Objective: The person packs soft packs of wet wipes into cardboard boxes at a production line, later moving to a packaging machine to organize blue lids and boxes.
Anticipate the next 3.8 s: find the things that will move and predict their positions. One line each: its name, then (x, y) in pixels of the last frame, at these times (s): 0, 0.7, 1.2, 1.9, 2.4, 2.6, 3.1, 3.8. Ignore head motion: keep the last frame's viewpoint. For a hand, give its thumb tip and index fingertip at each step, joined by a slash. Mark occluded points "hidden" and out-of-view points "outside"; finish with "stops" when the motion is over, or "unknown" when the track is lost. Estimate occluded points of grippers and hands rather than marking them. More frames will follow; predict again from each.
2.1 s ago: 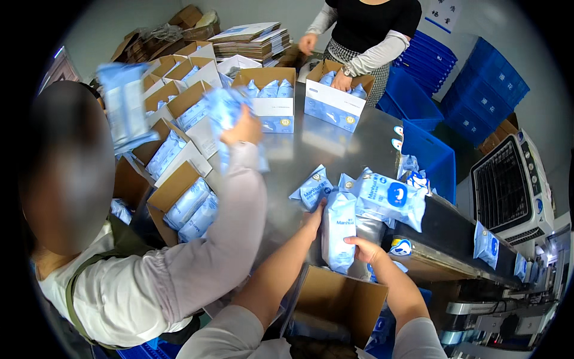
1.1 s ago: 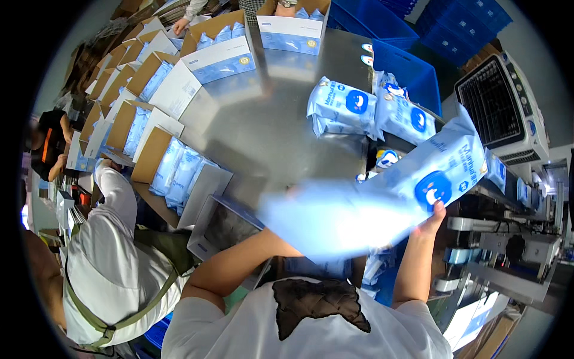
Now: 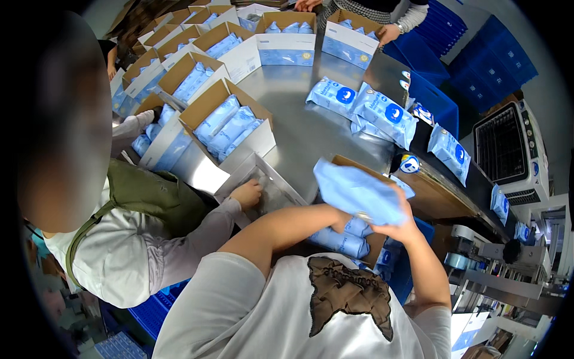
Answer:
blue wet wipes pack: (357, 226) (352, 220) (346, 215) stops
clear round sticker: hidden hidden hidden (311, 211) (355, 216) (356, 217) (349, 217) (353, 222)
left hand: (335, 227)/(351, 213) (333, 221)/(335, 217) (277, 205)/(275, 187) (306, 214)/(314, 200) (347, 215)/(354, 209) (342, 209)/(348, 207) (343, 219)/(338, 221) (342, 228)/(348, 221)
right hand: (374, 226)/(381, 190) (339, 197)/(333, 185) (347, 217)/(342, 205) (319, 213)/(320, 195) (361, 217)/(366, 203) (370, 215)/(368, 213) (357, 220)/(358, 213) (370, 214)/(365, 214)

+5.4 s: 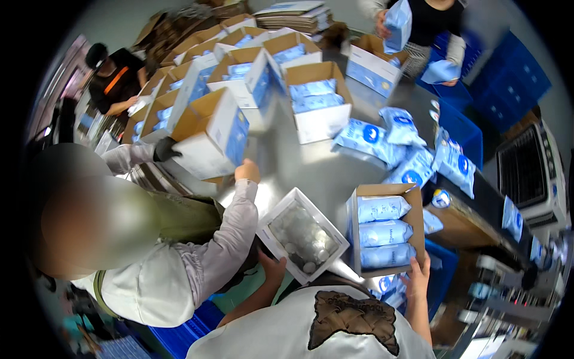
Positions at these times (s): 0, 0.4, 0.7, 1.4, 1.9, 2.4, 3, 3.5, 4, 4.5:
white and blue cardboard box: (386, 229) (313, 166) (265, 126) (238, 93) (238, 93) (238, 93) (238, 93) (238, 93) (238, 93) hidden
blue wet wipes pack: (387, 256) (334, 188) (281, 143) hidden hidden hidden hidden hidden hidden hidden
blue wet wipes pack: (386, 232) (313, 174) (268, 131) hidden hidden hidden hidden hidden hidden hidden
blue wet wipes pack: (384, 208) (297, 163) (259, 122) hidden hidden hidden hidden hidden hidden hidden
white tray of clear stickers: (301, 235) (297, 238) (304, 237) (303, 217) (311, 214) hidden hidden (304, 211) stops
white and blue cardboard box: outside outside outside outside outside outside (414, 287) (405, 272) (393, 263) (400, 249)
left hand: (281, 256)/(263, 243) (284, 266)/(276, 256) (286, 266)/(281, 258) (279, 234)/(273, 219) (302, 236)/(297, 214) (365, 253)/(370, 237) (393, 216)/(379, 189) (398, 246)/(390, 205) (379, 293)/(397, 252) (393, 261)/(401, 225)
right hand: (410, 266)/(420, 250) (353, 174)/(353, 172) (296, 133)/(298, 136) (455, 338)/(482, 338) outside unknown

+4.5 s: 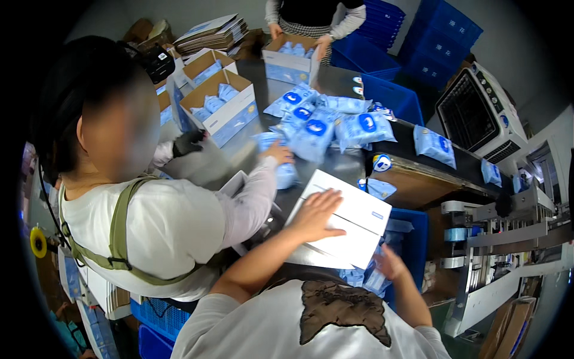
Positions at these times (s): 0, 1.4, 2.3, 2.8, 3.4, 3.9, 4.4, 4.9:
white and blue cardboard box: (339, 218) (316, 222) (324, 219) (324, 219) (324, 219) (324, 219) (324, 219) (315, 230)
blue wet wipes pack: hidden (309, 168) (323, 245) hidden hidden hidden hidden (312, 259)
blue wet wipes pack: hidden hidden (301, 137) (298, 156) (281, 133) (295, 192) (308, 246) (312, 233)
blue wet wipes pack: hidden (347, 129) (347, 129) (335, 150) (373, 158) (334, 185) (298, 209) (314, 210)
left hand: (341, 232)/(338, 197) (287, 207)/(295, 188) (294, 189)/(291, 167) (292, 167)/(284, 142) (278, 127)/(257, 107) (350, 196)/(361, 172) (300, 239)/(309, 228) (285, 235)/(284, 228)
right hand: (380, 244)/(381, 243) (312, 163)/(313, 163) (331, 218)/(322, 207) (334, 167)/(337, 143) (371, 181)/(390, 165) (321, 206)/(336, 181) (310, 214)/(304, 197) (349, 227)/(353, 205)

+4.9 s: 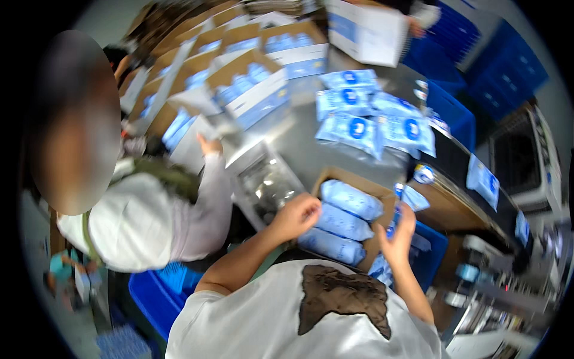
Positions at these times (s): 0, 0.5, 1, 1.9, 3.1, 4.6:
white and blue cardboard box: (345, 220) (351, 216) (340, 215) (350, 208) (342, 219) hidden
clear round sticker: hidden hidden (251, 180) (336, 213) hidden hidden
left hand: (315, 215)/(316, 208) (289, 195)/(282, 183) (252, 180)/(253, 175) (331, 210)/(331, 204) (292, 189)/(298, 181) (315, 223)/(316, 207)
right hand: (378, 228)/(390, 207) (380, 235)/(385, 217) (367, 228)/(382, 211) (348, 218)/(349, 213) (367, 270)/(372, 264) (322, 147)/(317, 148)

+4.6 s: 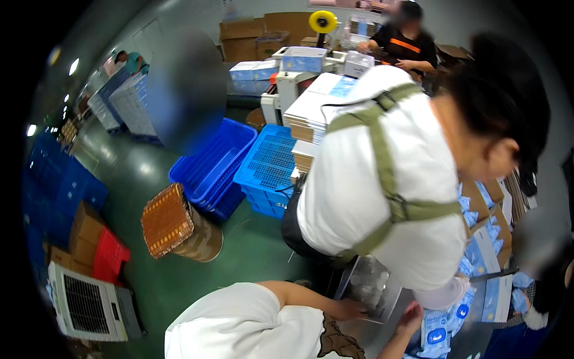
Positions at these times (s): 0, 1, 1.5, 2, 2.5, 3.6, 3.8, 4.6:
stack of flattened boxes: (325, 103) (335, 103) (341, 108) (323, 110) (337, 90) outside hidden outside
left hand: (350, 319)/(365, 316) (308, 112)/(315, 128) (310, 112)/(317, 125) (279, 96)/(286, 105) (308, 97)/(324, 100) outside outside outside
right hand: (420, 304)/(419, 300) (348, 136)/(361, 148) (378, 147)/(388, 165) (324, 142)/(329, 152) (285, 123)/(322, 124) outside outside outside

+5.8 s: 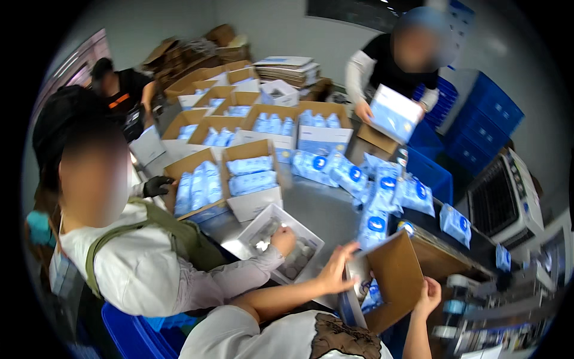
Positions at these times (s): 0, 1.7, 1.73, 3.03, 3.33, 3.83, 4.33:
white and blue cardboard box: (384, 283) (344, 281) (344, 278) (352, 266) (351, 261) stops
blue wet wipes pack: (373, 228) (373, 228) (373, 228) (338, 294) (334, 288) stops
blue wet wipes pack: hidden (399, 186) (399, 186) (399, 186) (399, 186) (403, 195) (358, 255)
blue wet wipes pack: (456, 224) (456, 224) (456, 224) (456, 224) (456, 224) (431, 207) (446, 229)
left hand: (357, 280)/(357, 252) (325, 250)/(326, 231) (327, 248)/(332, 228) (326, 245)/(336, 226) (347, 220)/(342, 197) (381, 210)/(395, 186) (333, 274)/(355, 259)
right hand: (425, 282)/(427, 278) (350, 329)/(356, 319) (351, 327)/(356, 314) (345, 297)/(332, 283) (400, 222)/(400, 205) (418, 238)/(427, 215) (423, 250)/(426, 217)

